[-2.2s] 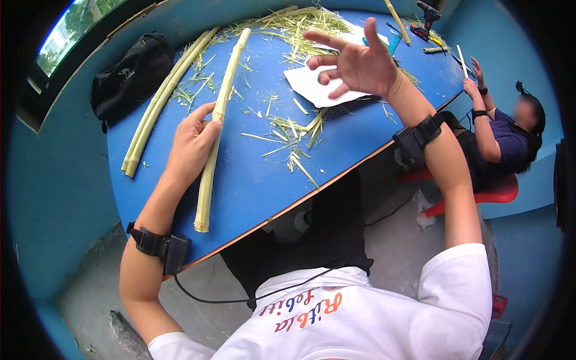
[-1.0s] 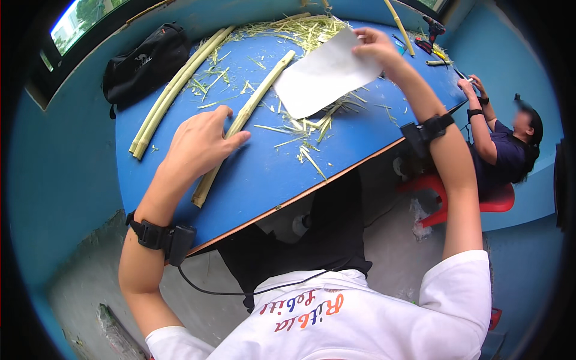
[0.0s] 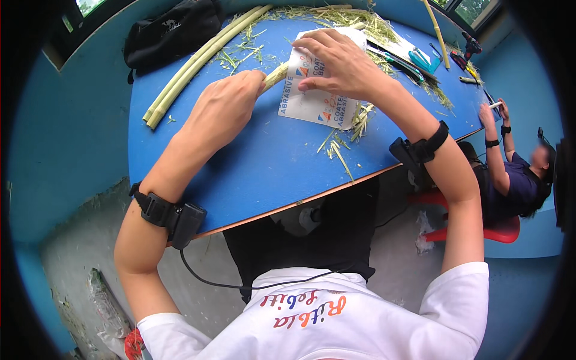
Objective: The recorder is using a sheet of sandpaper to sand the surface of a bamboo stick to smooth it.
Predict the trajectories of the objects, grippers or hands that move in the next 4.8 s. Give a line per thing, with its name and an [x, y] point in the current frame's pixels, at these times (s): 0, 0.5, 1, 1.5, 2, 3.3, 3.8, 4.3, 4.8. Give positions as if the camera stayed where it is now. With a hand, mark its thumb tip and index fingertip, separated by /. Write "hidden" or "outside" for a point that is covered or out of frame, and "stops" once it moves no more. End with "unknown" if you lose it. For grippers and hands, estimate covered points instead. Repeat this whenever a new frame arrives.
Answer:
peeled bamboo stick: [277, 75] [286, 70] [290, 70] [290, 76] [236, 84] [291, 80] [284, 80] [216, 86] [239, 80]
white sandpaper sheet: [321, 79] [335, 92] [337, 89] [343, 94] [277, 99] [273, 109] [328, 86] [259, 89] [284, 85]
left hand: [261, 89]/[258, 84] [226, 82]/[221, 77] [230, 78]/[227, 75] [231, 84]/[228, 79] [233, 87]/[231, 83] [228, 97]/[225, 92] [220, 92]/[217, 86] [207, 90]/[202, 85] [201, 84]/[200, 81]
right hand: [301, 85]/[301, 44] [319, 71]/[331, 54] [332, 83]/[328, 59] [391, 95]/[356, 69] [327, 81]/[315, 63] [314, 84]/[284, 77] [355, 83]/[340, 67] [313, 74]/[281, 66] [326, 78]/[304, 66]

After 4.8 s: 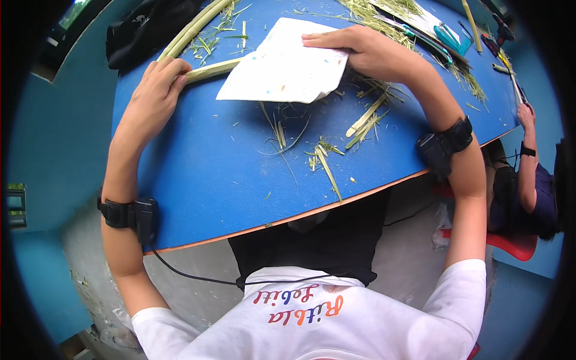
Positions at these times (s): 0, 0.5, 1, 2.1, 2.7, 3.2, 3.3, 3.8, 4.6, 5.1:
peeled bamboo stick: [232, 65] [263, 55] [238, 60] [241, 44] [254, 22] [278, 30] [233, 42] [244, 22] [289, 35] [281, 36]
white sandpaper sheet: [288, 65] [323, 55] [304, 50] [298, 43] [321, 28] [278, 40] [291, 36] [299, 27] [277, 50] [279, 46]
left hand: [189, 75]/[188, 72] [185, 75]/[186, 70] [184, 75]/[185, 70] [210, 58]/[193, 69] [175, 47]/[160, 76] [226, 48]/[194, 71] [213, 46]/[185, 73] [193, 36]/[169, 77] [212, 74]/[184, 86] [205, 75]/[180, 81]
right hand: [336, 54]/[309, 41] [364, 53]/[340, 39] [352, 63]/[311, 42] [362, 23]/[350, 4] [383, 6]/outside [353, 13]/[348, 4] [361, 10]/outside [367, 2]/outside [314, 48]/[323, 31] [314, 47]/[321, 30]

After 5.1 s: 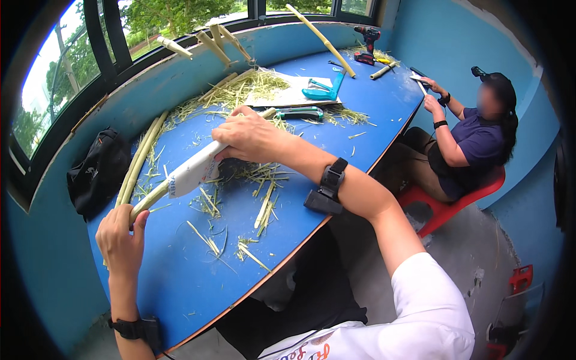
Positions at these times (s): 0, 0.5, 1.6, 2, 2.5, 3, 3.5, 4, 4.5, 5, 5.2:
peeled bamboo stick: [193, 164] [192, 161] [192, 163] [188, 172] [181, 132] [175, 96] [122, 219] [133, 201] [139, 188] [142, 189] [143, 210]
white sandpaper sheet: [198, 169] [198, 164] [205, 160] [218, 152] [219, 130] [198, 121] [166, 170] [143, 165] [142, 162] [158, 150] [154, 167]
left hand: [150, 212]/[134, 221] [141, 211]/[129, 228] [148, 212]/[140, 230] [157, 211]/[150, 223] [118, 190]/[117, 189] [156, 199]/[152, 178] [145, 194]/[149, 189] [123, 185]/[127, 187] [119, 180]/[125, 180] [130, 186]/[141, 183] [135, 210]/[139, 199]
right hand: [223, 160]/[223, 142] [223, 152]/[221, 136] [230, 144]/[227, 128] [239, 143]/[236, 127] [242, 126]/[247, 114] [192, 113]/[197, 136] [202, 180]/[207, 197] [210, 157]/[213, 164] [230, 141]/[232, 147] [236, 140]/[239, 147] [221, 147]/[227, 151]

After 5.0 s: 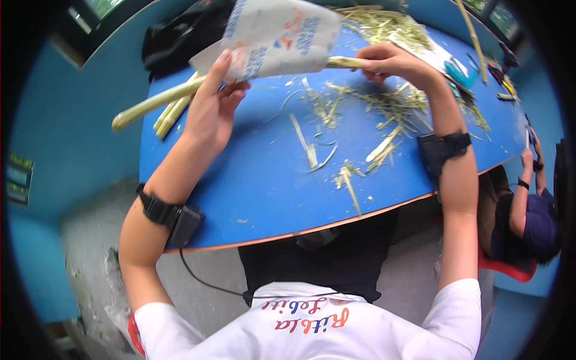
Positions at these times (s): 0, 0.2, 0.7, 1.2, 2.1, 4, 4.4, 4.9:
peeled bamboo stick: [234, 72] [227, 93] [262, 69] [291, 62] [326, 54] [301, 59] [295, 64] [282, 66]
white sandpaper sheet: [275, 38] [262, 53] [286, 97] [277, 117] [285, 111] [253, 147] [254, 155] [249, 149]
left hand: [227, 62]/[238, 65] [223, 89]/[229, 80] [244, 106]/[245, 93] [240, 113]/[244, 106] [246, 106]/[245, 84] [239, 107]/[233, 123] [235, 110]/[233, 130] [233, 106]/[234, 124]
right hand: [359, 66]/[356, 74] [341, 65]/[342, 72] [356, 34]/[356, 45] [384, 26]/[388, 42] [405, 25]/[409, 36] [371, 14]/[370, 26] [379, 14]/[378, 26] [341, 14]/[337, 30]

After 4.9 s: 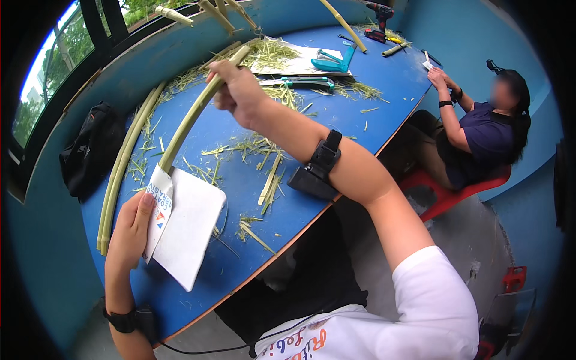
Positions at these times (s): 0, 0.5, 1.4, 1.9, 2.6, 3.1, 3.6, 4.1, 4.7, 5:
peeled bamboo stick: [180, 137] [182, 137] [177, 146] [189, 131] [191, 128] [194, 129] [184, 151] [193, 127] [198, 120] [201, 116]
white sandpaper sheet: [182, 225] [157, 227] [157, 227] [183, 225] [183, 221] [187, 219] [166, 221] [185, 216] [191, 204] [189, 201]
left hand: [152, 192]/[161, 208] [144, 201]/[160, 218] [147, 201]/[159, 222] [152, 193]/[160, 210] [151, 192]/[153, 209] [150, 191]/[158, 206] [156, 193]/[174, 218] [149, 190]/[158, 204] [151, 182]/[152, 196] [147, 180]/[142, 197]
right hand: [214, 63]/[215, 80] [222, 55]/[223, 72] [210, 63]/[211, 82] [240, 55]/[240, 68] [240, 55]/[241, 68] [245, 55]/[245, 67] [223, 62]/[223, 80] [238, 53]/[239, 66] [247, 49]/[247, 60] [252, 49]/[250, 58]

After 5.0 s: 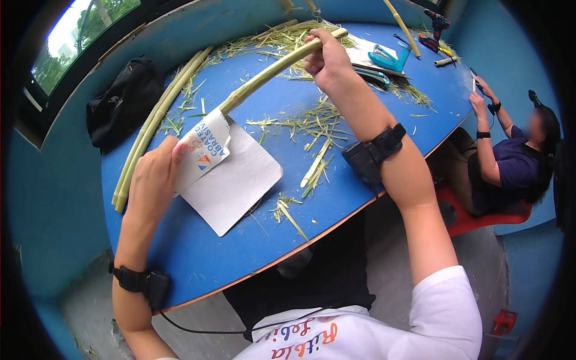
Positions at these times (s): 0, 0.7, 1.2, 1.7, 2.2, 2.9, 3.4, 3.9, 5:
peeled bamboo stick: [249, 87] [238, 105] [230, 106] [254, 96] [239, 100] [211, 118] [227, 99] [233, 101] [261, 94]
white sandpaper sheet: [227, 173] [239, 195] [239, 183] [236, 186] [230, 186] [220, 180] [218, 174] [200, 204] [191, 177]
left hand: [186, 143]/[175, 160] [195, 157]/[196, 174] [191, 148]/[191, 168] [193, 149]/[200, 171] [188, 150]/[180, 171] [191, 156]/[176, 163] [189, 151]/[170, 160] [176, 162]/[183, 191] [195, 155]/[204, 193]
right hand: [314, 31]/[311, 41] [305, 28]/[297, 47] [276, 44]/[266, 65] [326, 32]/[322, 42] [302, 38]/[300, 52] [240, 75]/[229, 101] [281, 47]/[277, 60] [315, 19]/[312, 36] [356, 10]/[353, 29]

